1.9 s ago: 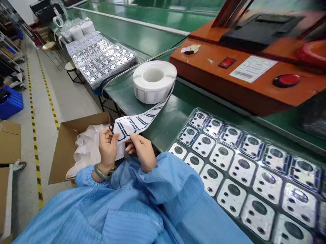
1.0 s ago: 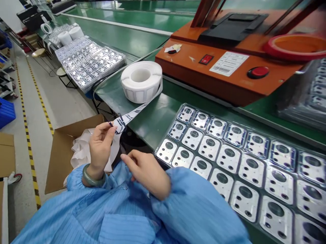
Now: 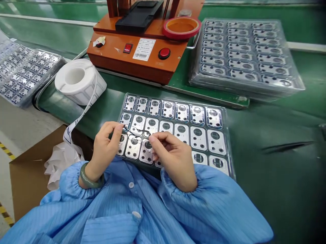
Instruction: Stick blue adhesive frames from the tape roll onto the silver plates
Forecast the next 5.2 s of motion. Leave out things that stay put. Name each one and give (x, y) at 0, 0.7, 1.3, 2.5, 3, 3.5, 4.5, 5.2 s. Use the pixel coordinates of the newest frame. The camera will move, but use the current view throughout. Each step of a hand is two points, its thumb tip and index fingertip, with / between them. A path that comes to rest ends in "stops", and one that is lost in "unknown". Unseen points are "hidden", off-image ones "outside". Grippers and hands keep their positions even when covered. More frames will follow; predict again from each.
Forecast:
blue adhesive frame: (135, 134) (139, 130) (139, 127) stops
left hand: (120, 126)/(124, 129) (132, 130)/(131, 133) (133, 125)/(132, 128) (134, 124)/(134, 126) stops
right hand: (150, 137)/(150, 142) (145, 133)/(144, 138) (142, 129)/(142, 133) (143, 127)/(142, 132) (144, 128)/(142, 132) stops

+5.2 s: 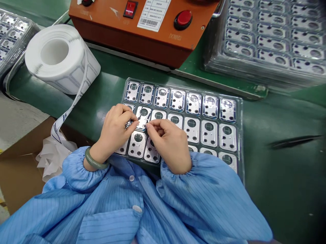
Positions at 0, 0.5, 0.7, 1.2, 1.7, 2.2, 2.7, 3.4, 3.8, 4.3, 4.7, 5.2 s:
blue adhesive frame: (143, 121) (143, 121) (142, 121) (141, 120) (144, 122) (149, 119) (164, 115) (158, 119) (156, 120) (155, 122) (154, 122) (152, 121)
silver plate with holes: (144, 118) (144, 118) (144, 118) (142, 118) (147, 121) (154, 116) (172, 114) (164, 119) (161, 120) (161, 123) (160, 124) (157, 121)
left hand: (135, 120)/(135, 121) (136, 120)/(136, 121) (135, 120)/(135, 121) (135, 120)/(134, 121) (137, 123)/(137, 122) (135, 126)/(139, 122) (138, 129)/(125, 98) (145, 127)/(145, 123) (145, 127)/(144, 121) (142, 126)/(146, 126) (143, 126)/(142, 132) (140, 122)/(141, 124)
right hand: (150, 125)/(148, 128) (149, 126)/(147, 129) (145, 126)/(147, 127) (144, 126)/(147, 126) (151, 126)/(153, 123) (155, 127)/(159, 126) (164, 131)/(168, 130) (158, 134)/(163, 132) (157, 134)/(160, 131) (155, 137)/(161, 134) stops

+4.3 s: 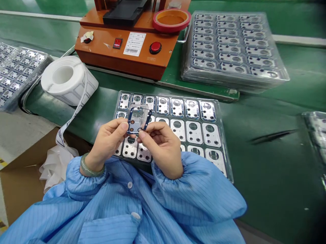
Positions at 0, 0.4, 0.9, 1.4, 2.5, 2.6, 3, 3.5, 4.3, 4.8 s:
blue adhesive frame: (138, 121) (138, 121) (137, 121) (131, 123) (128, 128) (127, 128) (124, 132) (122, 130) (131, 137) (142, 150)
silver plate with holes: (138, 119) (138, 120) (137, 119) (130, 123) (127, 127) (126, 127) (123, 131) (121, 128) (131, 136) (142, 150)
left hand: (127, 124)/(132, 125) (128, 124)/(129, 129) (126, 122)/(129, 125) (124, 121)/(126, 120) (116, 121)/(123, 127) (116, 121)/(122, 127) (111, 123)/(120, 132) (108, 120)/(115, 130) (121, 124)/(125, 137) (136, 135)/(135, 147)
right hand: (139, 133)/(144, 131) (139, 133)/(144, 131) (138, 132)/(143, 131) (135, 136)/(137, 135) (133, 138)/(135, 137) (132, 138)/(134, 138) (130, 142)/(132, 141) (136, 144)/(127, 134) (137, 140)/(136, 145) (145, 135)/(144, 147)

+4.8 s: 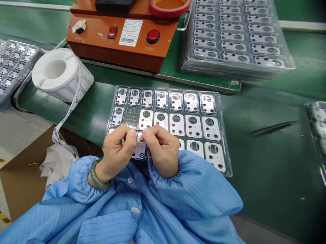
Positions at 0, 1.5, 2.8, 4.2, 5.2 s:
white tape backing strip: (57, 129) (57, 129) (57, 129) (72, 129) (81, 126)
blue adhesive frame: (140, 146) (131, 148) (123, 128) (131, 117) (131, 117)
silver plate with holes: (140, 146) (131, 148) (123, 128) (131, 117) (131, 117)
blue adhesive frame: hidden hidden hidden (69, 136) (81, 137)
left hand: (134, 131)/(133, 143) (124, 139)/(121, 140) (111, 119)/(110, 121) (62, 139)/(64, 136) (78, 142)/(60, 127)
right hand: (143, 130)/(142, 143) (126, 140)/(131, 147) (130, 137)/(130, 138) (142, 126)/(139, 123) (86, 141)/(85, 135)

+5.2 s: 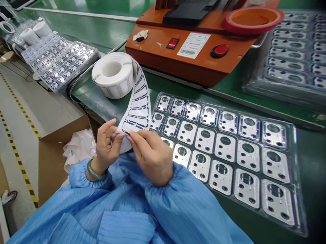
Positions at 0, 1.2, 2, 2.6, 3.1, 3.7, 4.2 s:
white tape backing strip: (131, 123) (91, 117) stops
blue adhesive frame: (127, 133) (168, 141) (167, 145) (183, 140) (180, 142) (192, 137) (193, 135)
left hand: (123, 136)/(116, 120) (168, 144)/(165, 144) (163, 140)/(157, 145) (154, 132)/(151, 114) (171, 140)/(168, 139) (185, 136)/(182, 138) (187, 134)/(184, 137)
right hand: (131, 138)/(130, 132) (171, 147)/(168, 142) (177, 150)/(174, 149) (188, 147)/(185, 153) (187, 149)/(185, 155) (203, 143)/(197, 146) (199, 141)/(196, 144)

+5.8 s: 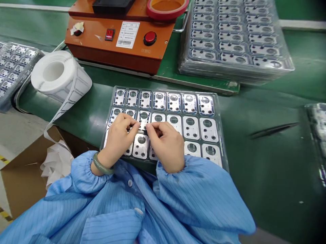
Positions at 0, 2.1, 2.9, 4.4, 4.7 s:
blue adhesive frame: (143, 125) (147, 117) (144, 121) stops
left hand: (138, 124)/(138, 128) (137, 124)/(139, 122) (135, 129)/(134, 126) (134, 129)/(133, 119) (134, 130)/(133, 120)
right hand: (149, 124)/(147, 130) (149, 125)/(153, 120) (152, 131)/(150, 128) (150, 133)/(148, 131) (150, 134)/(147, 132)

